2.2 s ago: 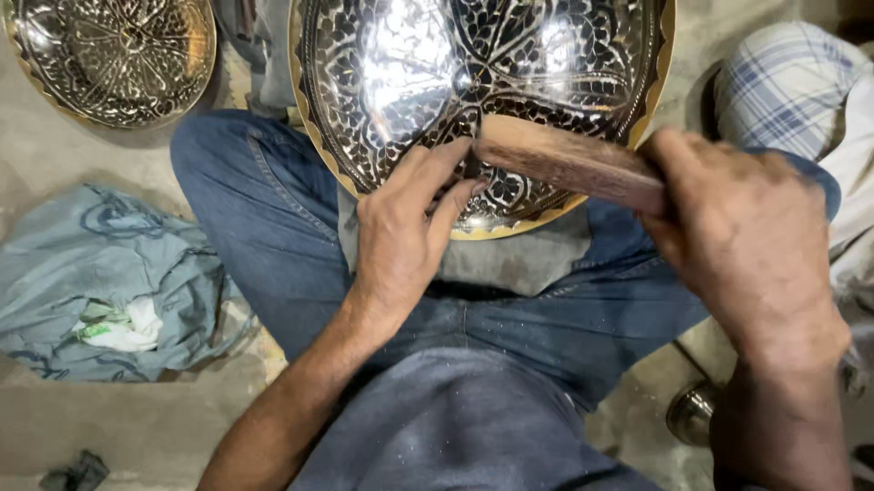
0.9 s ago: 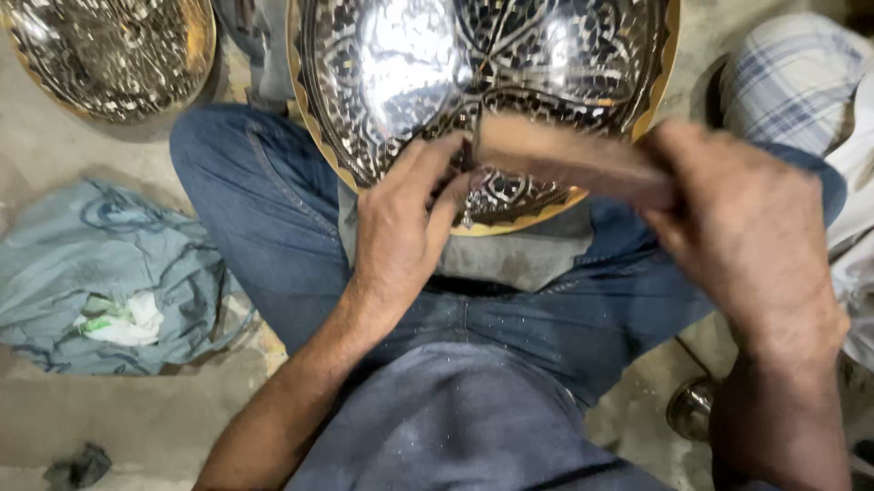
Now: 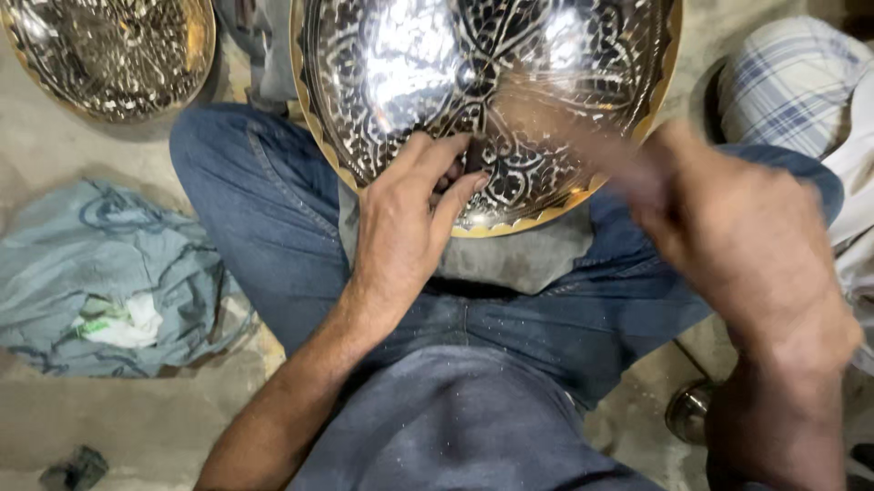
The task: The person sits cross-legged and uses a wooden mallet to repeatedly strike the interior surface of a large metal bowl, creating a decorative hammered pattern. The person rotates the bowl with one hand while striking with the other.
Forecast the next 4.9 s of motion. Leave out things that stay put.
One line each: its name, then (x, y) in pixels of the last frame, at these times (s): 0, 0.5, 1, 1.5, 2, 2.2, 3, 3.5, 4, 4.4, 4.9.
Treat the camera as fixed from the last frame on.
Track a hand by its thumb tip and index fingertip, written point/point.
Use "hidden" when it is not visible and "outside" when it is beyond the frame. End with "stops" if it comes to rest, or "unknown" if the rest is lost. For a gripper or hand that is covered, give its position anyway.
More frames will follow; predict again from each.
wooden mallet stick: (615, 161) (613, 178) (638, 116) (632, 139) (625, 142) (615, 162) (593, 172) (578, 130) (601, 144) (605, 139) (571, 129)
small metal chisel: (474, 154) (473, 157) (397, 204) (408, 210) (419, 216) (429, 190) (437, 168) (437, 170) (430, 179) (429, 180) (431, 173)
left hand: (480, 179)/(468, 136) (479, 183)/(471, 146) (413, 211)/(404, 193) (428, 267)/(417, 223) (436, 224)/(425, 195) (458, 199)/(439, 169) (454, 189)/(437, 162) (457, 187)/(437, 161) (445, 188)/(430, 163) (446, 189)/(432, 167) (446, 190)/(428, 159)
right hand: (645, 207)/(680, 169) (649, 220)/(677, 184) (588, 159)/(625, 119) (581, 175)/(625, 128) (587, 174)/(630, 154) (598, 201)/(642, 144) (581, 196)/(591, 147) (581, 161)/(603, 122) (576, 134)/(589, 117) (590, 132)/(590, 117) (569, 142)/(582, 122)

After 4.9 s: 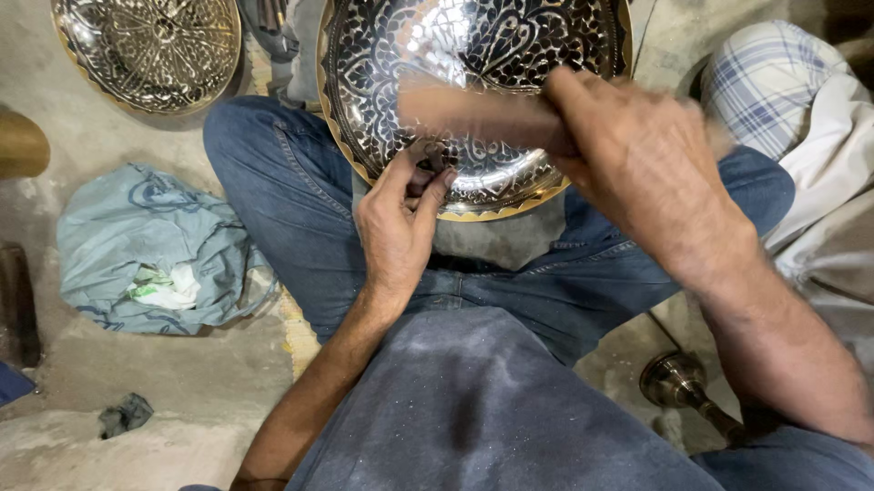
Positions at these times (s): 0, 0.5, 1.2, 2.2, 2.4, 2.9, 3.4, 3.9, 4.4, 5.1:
large engraved metal bowl with scalloped gold rim: (472, 82) (472, 82) (472, 82) (472, 82) (472, 82) (481, 75) (463, 70) (459, 70) (466, 68) (465, 63)
wooden mallet stick: (563, 123) (590, 138) (588, 142) (585, 142) (571, 119) (636, 171) (665, 122) (497, 273) (472, 281) (440, 280)
small metal chisel: (434, 160) (432, 168) hidden hidden (382, 177) (354, 155) (481, 137) (389, 189) (331, 191) (317, 152)
left hand: (449, 176)/(432, 147) (451, 178)/(437, 153) (442, 182)/(432, 157) (451, 177)/(430, 174) (405, 179)/(384, 160) (385, 156)/(362, 136) (489, 162)/(483, 122) (404, 194)/(404, 164) (356, 192)/(348, 170) (346, 159)/(330, 133)
right hand: (560, 135)/(572, 117) (580, 124)/(584, 119) (569, 141)/(576, 119) (574, 131)/(574, 118) (573, 145)/(599, 107) (580, 189)/(613, 172) (594, 136)/(649, 104) (502, 290)/(528, 264) (480, 299)/(489, 269) (449, 310)/(459, 273)

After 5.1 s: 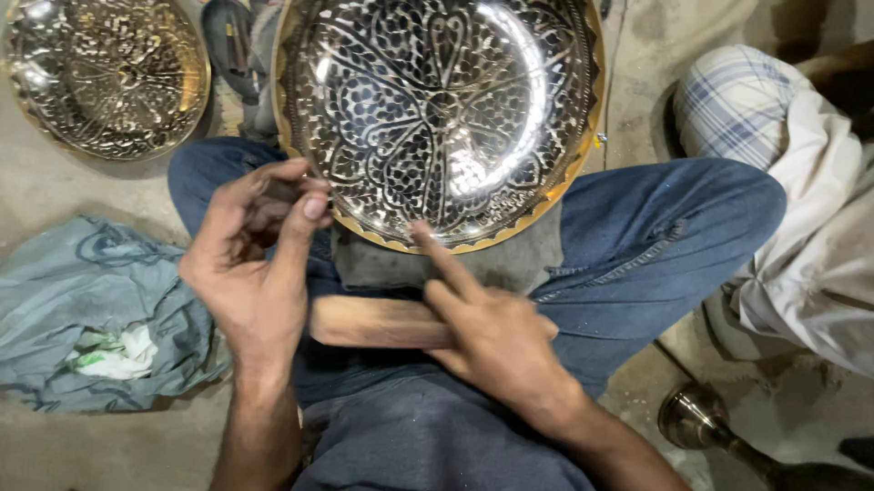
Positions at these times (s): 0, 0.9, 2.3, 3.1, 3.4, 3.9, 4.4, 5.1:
wooden mallet stick: (430, 325) (605, 222) (646, 186) (618, 215) (651, 197) (606, 222) (607, 217) (623, 215)
small metal chisel: (289, 190) (495, 170) (502, 175) (503, 177) (503, 176) (502, 181) (502, 179) (504, 171)
left hand: (321, 196)/(303, 169) (500, 199)/(503, 166) (507, 201)/(509, 158) (501, 206)/(507, 168) (501, 204)/(504, 160) (502, 203)/(510, 161) stops
right hand: (443, 357)/(451, 315) (586, 254)/(618, 189) (616, 231)/(663, 190) (625, 237)/(648, 202) (608, 229)/(655, 204) (612, 245)/(638, 222) (610, 230)/(643, 208) (609, 235)/(644, 215)

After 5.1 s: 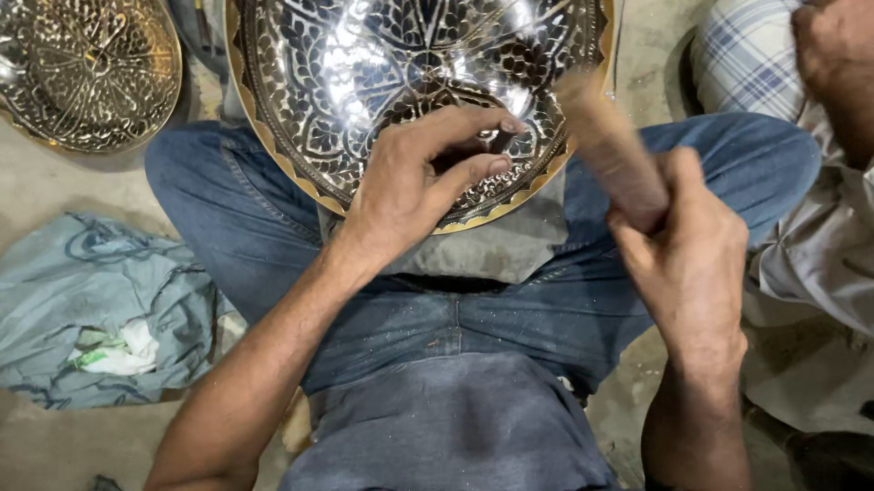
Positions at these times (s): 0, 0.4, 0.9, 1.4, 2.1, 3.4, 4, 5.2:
wooden mallet stick: (630, 180) (653, 159) (610, 182) (619, 187) (637, 176) (591, 192) (599, 188) (654, 157)
left hand: (502, 170)/(510, 135) (508, 172)/(510, 128) (511, 165)/(520, 120) (508, 173)/(517, 127) (508, 178)/(514, 138) (504, 188)/(505, 143) (501, 187)/(503, 141) (495, 188)/(502, 146)
right hand: (615, 202)/(652, 179) (626, 196)/(674, 175) (622, 226)/(648, 186) (626, 209)/(648, 180) (617, 209)/(658, 170) (582, 237)/(605, 167) (600, 225)/(621, 182) (608, 203)/(647, 159)

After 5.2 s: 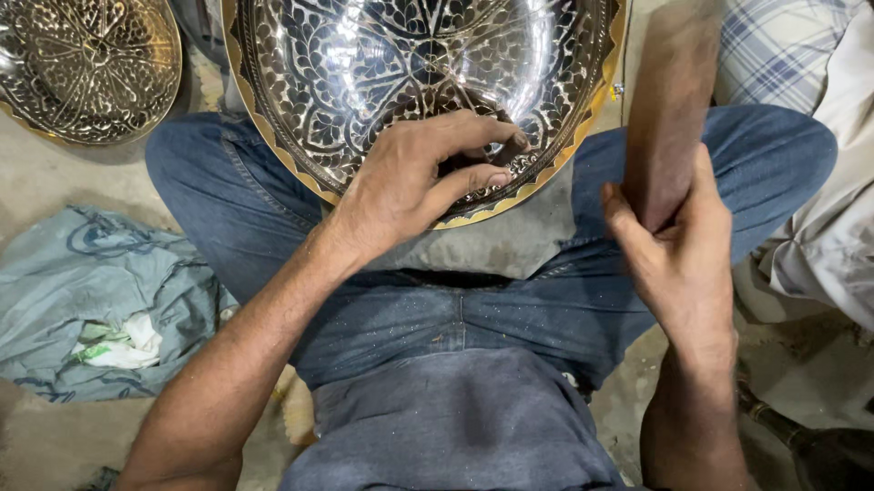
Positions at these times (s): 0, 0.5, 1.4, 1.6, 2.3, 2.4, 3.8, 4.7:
wooden mallet stick: (662, 153) (613, 194) (599, 187) (597, 191) (647, 201) (632, 206) (595, 211) (644, 102)
small metal chisel: (508, 151) (506, 154) (498, 155) (499, 156) (502, 150) (502, 150) (503, 167) (488, 187)
left hand: (501, 184)/(508, 140) (502, 181)/(512, 139) (504, 184)/(507, 146) (507, 184)/(518, 146) (502, 180)/(509, 135) (499, 179)/(506, 137) (504, 206)/(513, 166) (496, 210)/(489, 169)
right hand: (615, 199)/(655, 155) (612, 231)/(642, 192) (612, 227)/(638, 187) (607, 225)/(635, 192) (605, 230)/(654, 215) (594, 239)/(642, 223) (587, 246)/(614, 196) (579, 139)/(643, 83)

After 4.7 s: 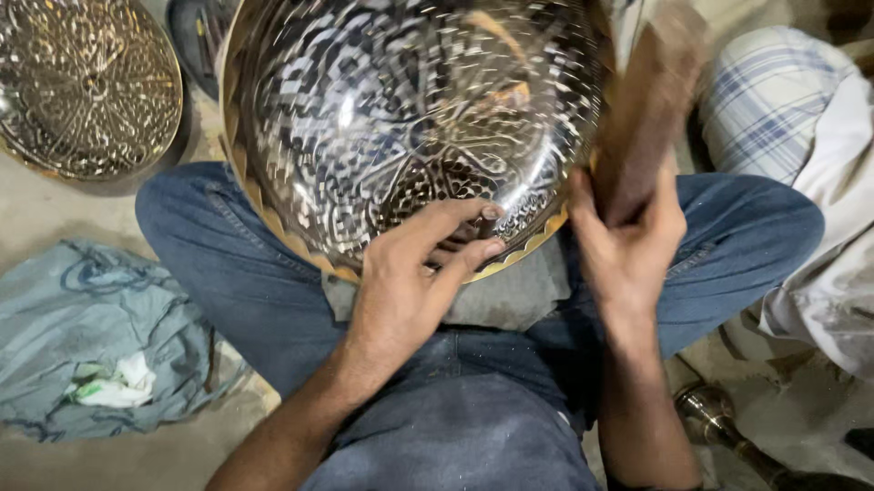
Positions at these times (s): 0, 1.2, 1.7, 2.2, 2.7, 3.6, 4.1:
large engraved metal bowl with scalloped gold rim: (417, 120) (402, 116) (404, 122) (399, 117) (396, 118) (435, 150) (460, 116)
wooden mallet stick: (639, 143) (615, 124) (652, 78) (546, 316) (563, 236) (601, 236) (654, 189)
small metal chisel: (486, 225) (502, 192) (457, 195) (462, 137) (442, 136) (361, 181) (392, 25)
left hand: (494, 248)/(487, 207) (512, 215)/(511, 172) (467, 216)/(463, 173) (474, 163)/(467, 126) (460, 162)/(450, 122) (371, 177)/(356, 160) (395, 71)/(382, 31)
right hand: (575, 176)/(639, 125) (568, 161)/(608, 130) (586, 82)/(651, 31) (524, 331)/(542, 272) (543, 266)/(566, 199) (552, 257)/(564, 226) (587, 199)/(612, 181)

